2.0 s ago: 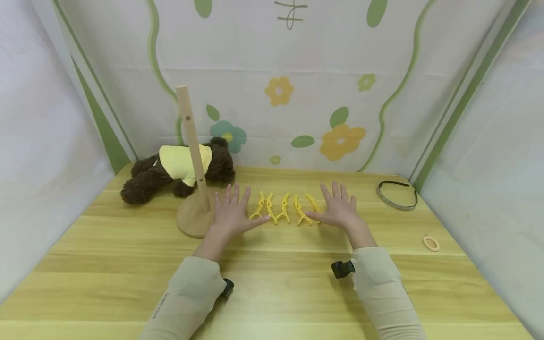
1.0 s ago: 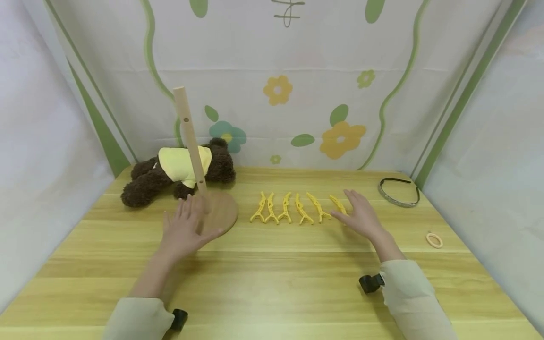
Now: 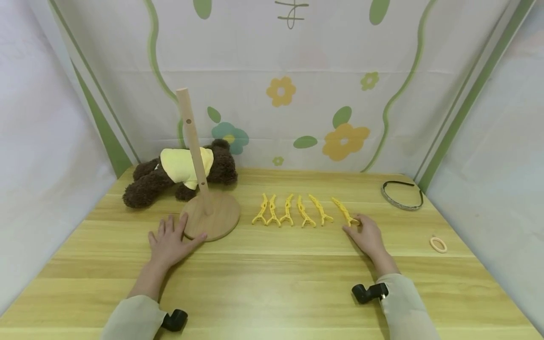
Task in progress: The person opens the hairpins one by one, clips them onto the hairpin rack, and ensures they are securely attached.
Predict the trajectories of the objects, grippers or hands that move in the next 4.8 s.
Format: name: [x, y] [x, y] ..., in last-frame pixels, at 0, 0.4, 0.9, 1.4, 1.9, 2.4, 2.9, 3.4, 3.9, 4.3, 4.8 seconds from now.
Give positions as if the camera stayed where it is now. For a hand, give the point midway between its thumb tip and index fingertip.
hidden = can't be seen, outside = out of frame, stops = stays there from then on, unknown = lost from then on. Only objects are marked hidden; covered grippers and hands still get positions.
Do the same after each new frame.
yellow hair clip: [344, 212] [344, 212] [351, 204] [332, 187] [302, 182] [269, 183] [238, 192] [221, 199] [212, 202] stops
right hand: [351, 223] [353, 223] [362, 213] [346, 193] [316, 186] [284, 187] [253, 194] [234, 201] [224, 204] stops

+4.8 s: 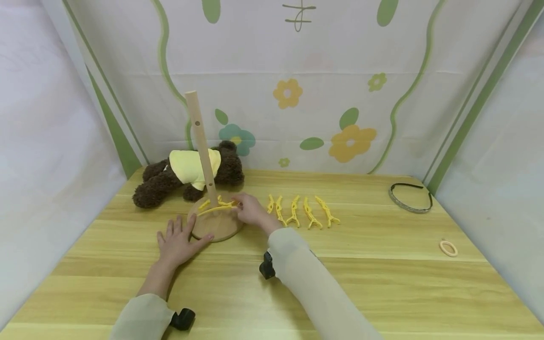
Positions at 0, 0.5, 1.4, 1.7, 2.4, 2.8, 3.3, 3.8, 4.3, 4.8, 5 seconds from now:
yellow hair clip: [326, 210] [326, 210] [326, 210] [326, 210] [329, 210] [329, 209] [316, 194] [290, 189] [253, 187] [221, 196] [218, 195]
right hand: [229, 203] [234, 192] [314, 200] [326, 208] [336, 221] [341, 217] [329, 198] [304, 193] [266, 188] [236, 194] [231, 194]

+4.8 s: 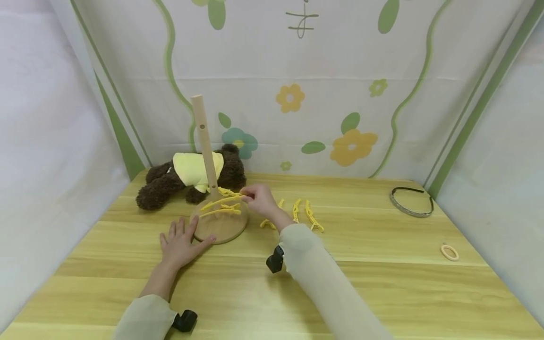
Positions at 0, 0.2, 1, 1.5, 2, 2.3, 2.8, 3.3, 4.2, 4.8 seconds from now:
right hand: [238, 196] [234, 196] [231, 197] [231, 194] [240, 185] [267, 183] [308, 197] [314, 219] [318, 225] [328, 221]

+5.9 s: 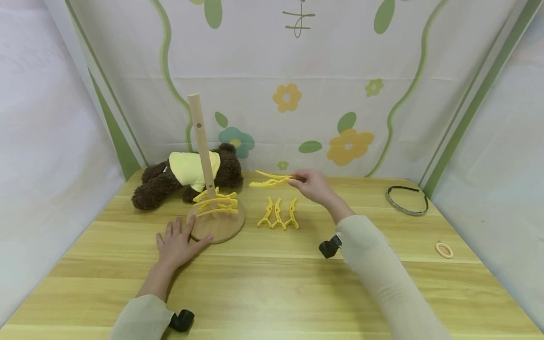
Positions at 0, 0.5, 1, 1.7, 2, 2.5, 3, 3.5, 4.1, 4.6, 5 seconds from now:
yellow hair clip: [274, 180] [237, 180] [213, 185] [216, 183] stops
yellow hair clip: [292, 213] [292, 213] [292, 213] [292, 213] [292, 213] [292, 213] [292, 213] [292, 213] [295, 211] [296, 211] [306, 204]
right hand: [289, 180] [253, 177] [228, 184] [224, 182] [225, 181] [235, 175] [276, 191] [295, 219] [304, 222] [304, 223] [316, 213]

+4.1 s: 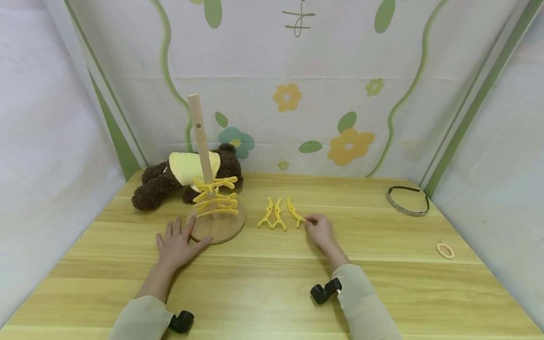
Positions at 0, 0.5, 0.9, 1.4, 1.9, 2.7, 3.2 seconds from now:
yellow hair clip: [294, 212] [295, 212] [306, 205] [306, 192] [298, 178] [247, 166] [220, 165]
right hand: [305, 222] [304, 224] [316, 213] [320, 197] [314, 180] [266, 165] [236, 166]

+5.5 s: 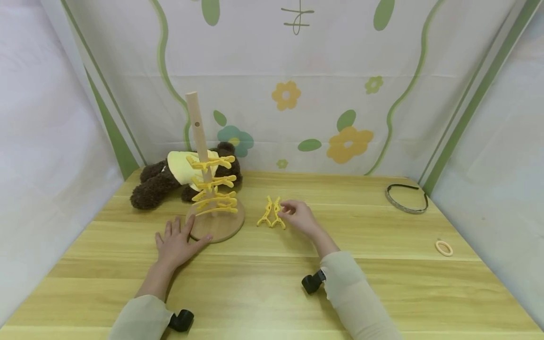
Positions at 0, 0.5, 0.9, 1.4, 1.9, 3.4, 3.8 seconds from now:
yellow hair clip: [277, 212] [277, 211] [283, 212] [284, 213] [287, 212] [283, 157] [264, 144]
right hand: [279, 211] [282, 224] [293, 221] [290, 223] [294, 221] [300, 156] [281, 143]

